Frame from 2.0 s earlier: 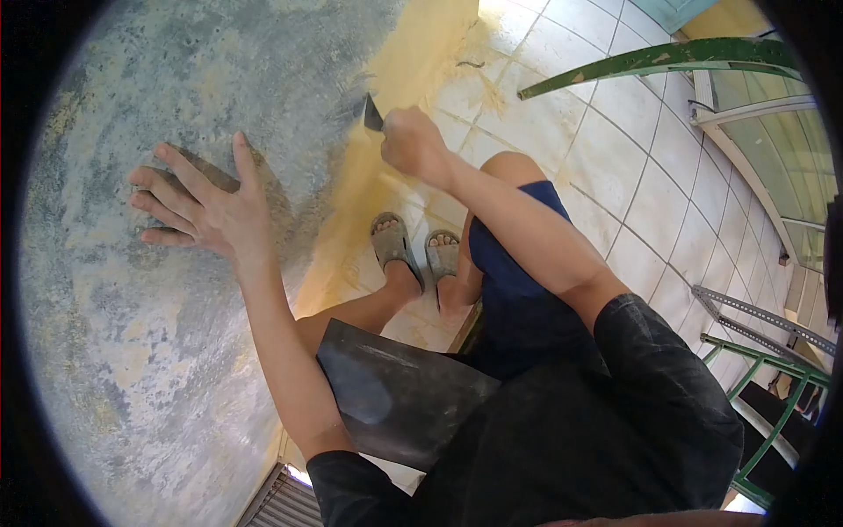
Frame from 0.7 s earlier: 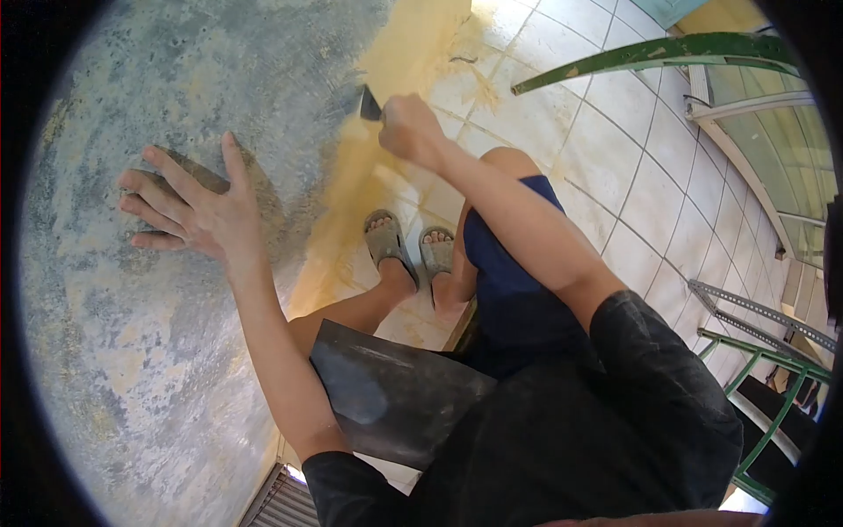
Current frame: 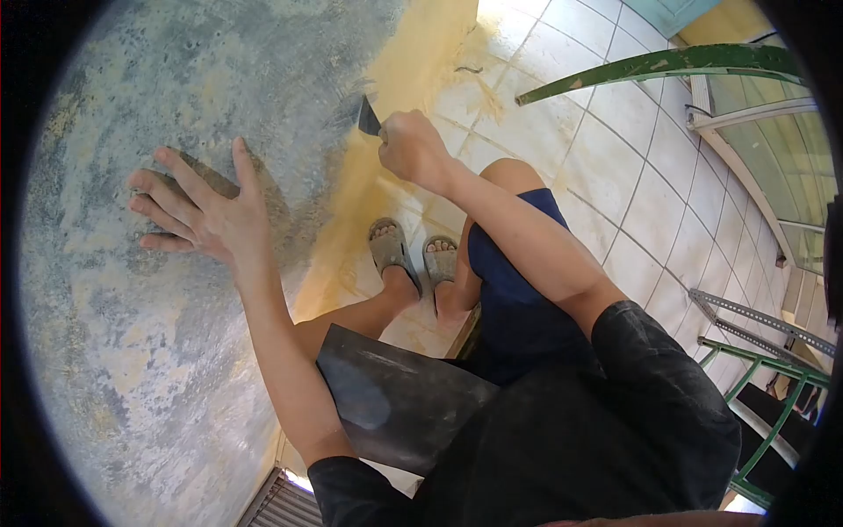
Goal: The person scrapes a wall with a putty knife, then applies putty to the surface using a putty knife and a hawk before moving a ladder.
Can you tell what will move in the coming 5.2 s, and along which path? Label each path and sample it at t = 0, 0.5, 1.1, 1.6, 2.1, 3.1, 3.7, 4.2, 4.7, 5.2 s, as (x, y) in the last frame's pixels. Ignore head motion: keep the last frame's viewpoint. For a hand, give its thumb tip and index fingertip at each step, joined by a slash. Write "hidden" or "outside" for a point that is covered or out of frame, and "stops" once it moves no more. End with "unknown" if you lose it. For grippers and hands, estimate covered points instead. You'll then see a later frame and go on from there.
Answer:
metal putty knife: (373, 125) (374, 124) (383, 115) (382, 115) (385, 112) (387, 111) (373, 118) (375, 116) (379, 110) (380, 109)
right hand: (389, 139)/(395, 140) (388, 140)/(394, 140) (399, 132)/(404, 134) stops

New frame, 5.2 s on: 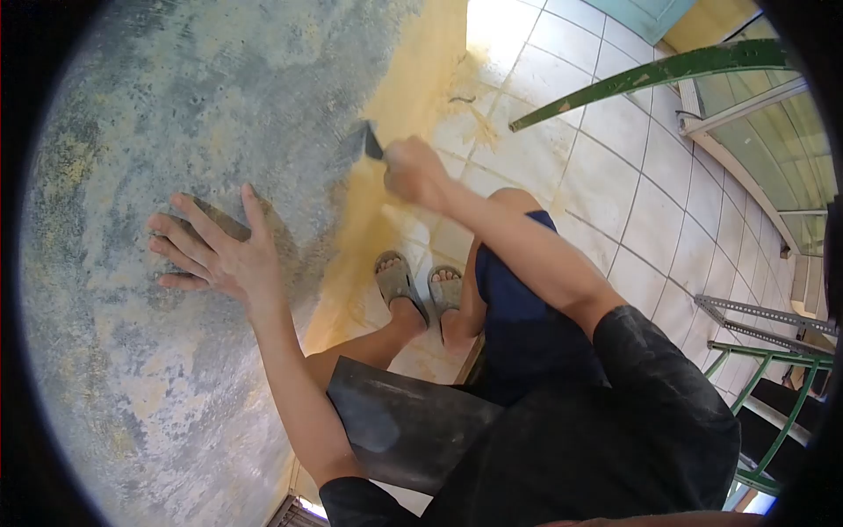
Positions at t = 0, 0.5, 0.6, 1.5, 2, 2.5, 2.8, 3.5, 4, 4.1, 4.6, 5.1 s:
metal putty knife: (377, 150) (381, 147) (379, 147) (371, 160) (366, 159) (353, 175) (365, 160) (339, 198) (335, 178) (327, 191) (332, 190) (361, 161)
right hand: (396, 169)/(399, 172) (398, 158)/(402, 161) (395, 165)/(399, 168) (389, 187)/(390, 186) (376, 190)/(376, 189) (375, 209)/(376, 208) (372, 196)/(376, 197) (364, 243)/(368, 238) (344, 218)/(353, 214) (346, 238)/(357, 237) (350, 227)/(358, 224) (372, 191)/(379, 192)

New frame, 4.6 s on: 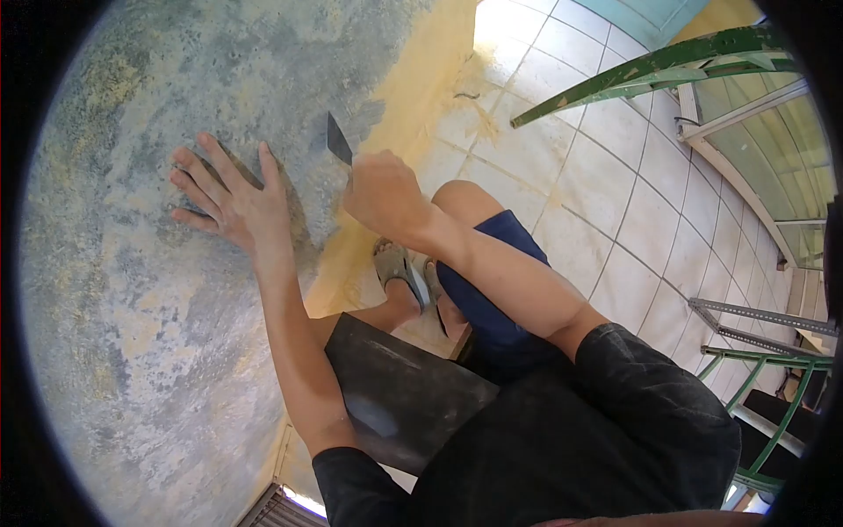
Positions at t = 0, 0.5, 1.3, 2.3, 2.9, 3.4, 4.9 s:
metal putty knife: (342, 150) (370, 131) (384, 124) (387, 121) (387, 119) (391, 116) (397, 119)
right hand: (356, 184)/(363, 184) (378, 158)/(384, 161) (397, 140)/(404, 139) (401, 140)/(408, 145) (400, 130)/(406, 133) (403, 131)/(408, 133) (408, 136)/(414, 138)

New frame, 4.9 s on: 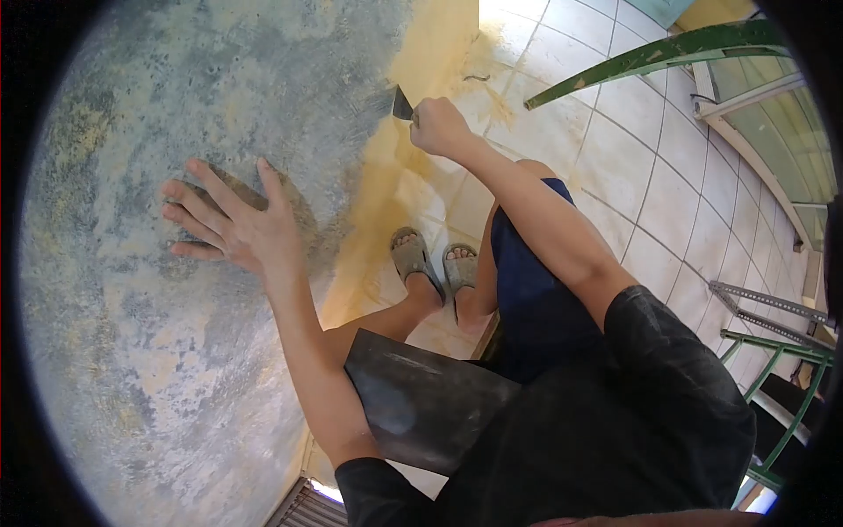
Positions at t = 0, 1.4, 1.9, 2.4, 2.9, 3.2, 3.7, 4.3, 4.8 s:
metal putty knife: (406, 112) (406, 103) (407, 100) (411, 93) (414, 90) (406, 92) (405, 94) (420, 78) (420, 77)
right hand: (419, 130)/(426, 131) (424, 125)/(427, 123) (425, 131)/(430, 128) (425, 123)/(430, 125) (430, 106)/(433, 108) (424, 113)/(429, 114) (425, 117)/(428, 114) (433, 98)/(439, 98) (435, 100)/(438, 102)

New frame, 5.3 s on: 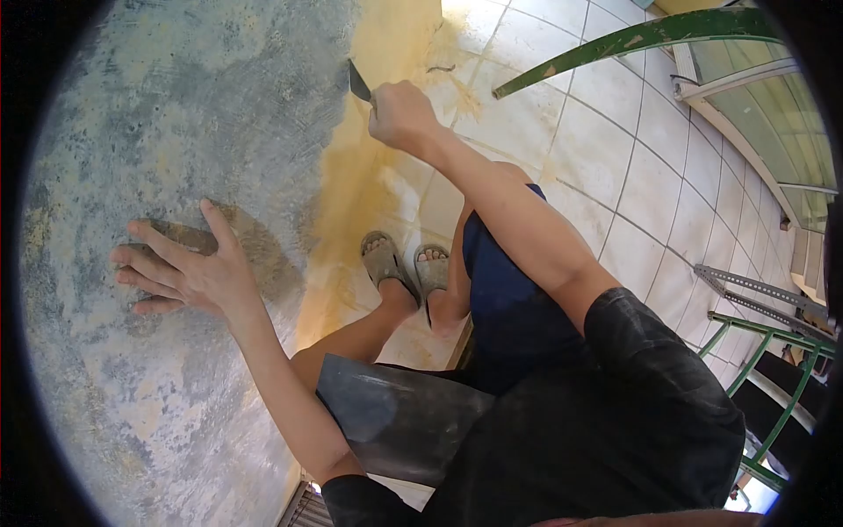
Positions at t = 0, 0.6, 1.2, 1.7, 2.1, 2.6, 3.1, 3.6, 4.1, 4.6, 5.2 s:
metal putty knife: (364, 90) (353, 108) (364, 106) (367, 99) (360, 107) (362, 101) (362, 100) (361, 98) (360, 94) (366, 83) (367, 80)
right hand: (380, 121)/(383, 118) (368, 131)/(373, 129) (379, 127)/(384, 123) (387, 124)/(391, 122) (380, 120)/(385, 121) (383, 115)/(387, 115) (383, 113)/(389, 112) (382, 118)/(386, 115) (380, 115)/(385, 113) (385, 100)/(390, 97) (387, 109)/(391, 106)

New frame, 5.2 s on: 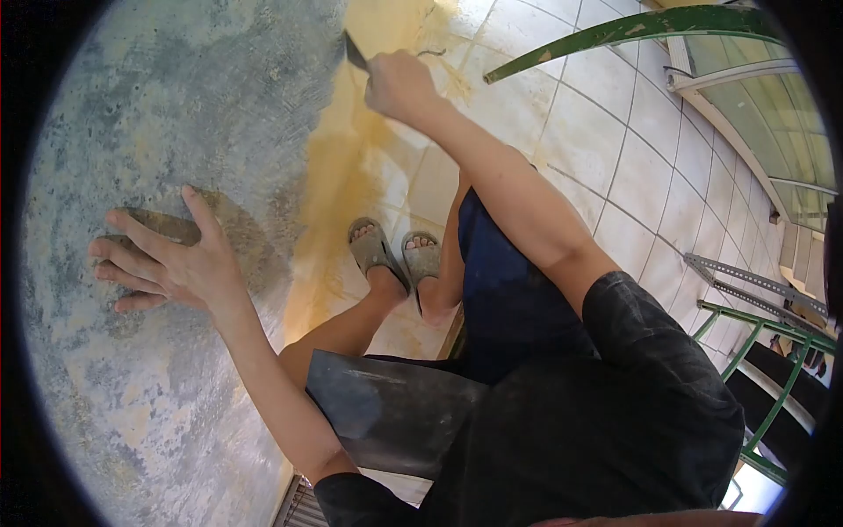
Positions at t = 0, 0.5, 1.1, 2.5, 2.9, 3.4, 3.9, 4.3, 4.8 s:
metal putty knife: (358, 59) (359, 63) (360, 80) (337, 170) (335, 159) (330, 143) (337, 123) (335, 102) (340, 100)
left hand: (197, 183)/(118, 204) (193, 185)/(115, 207) (183, 198)/(111, 221) (345, 139)/(361, 155) (343, 137)/(352, 150) (354, 191)/(350, 167) (353, 170)/(344, 167) (348, 139)/(338, 151) (369, 133)/(358, 137)
right hand: (379, 89)/(383, 86) (376, 91)/(380, 87) (374, 90)/(383, 83) (360, 212)/(366, 204) (349, 135)/(329, 101) (327, 153)/(330, 149) (330, 130)/(329, 121) (330, 108)/(332, 93) (328, 112)/(334, 94)

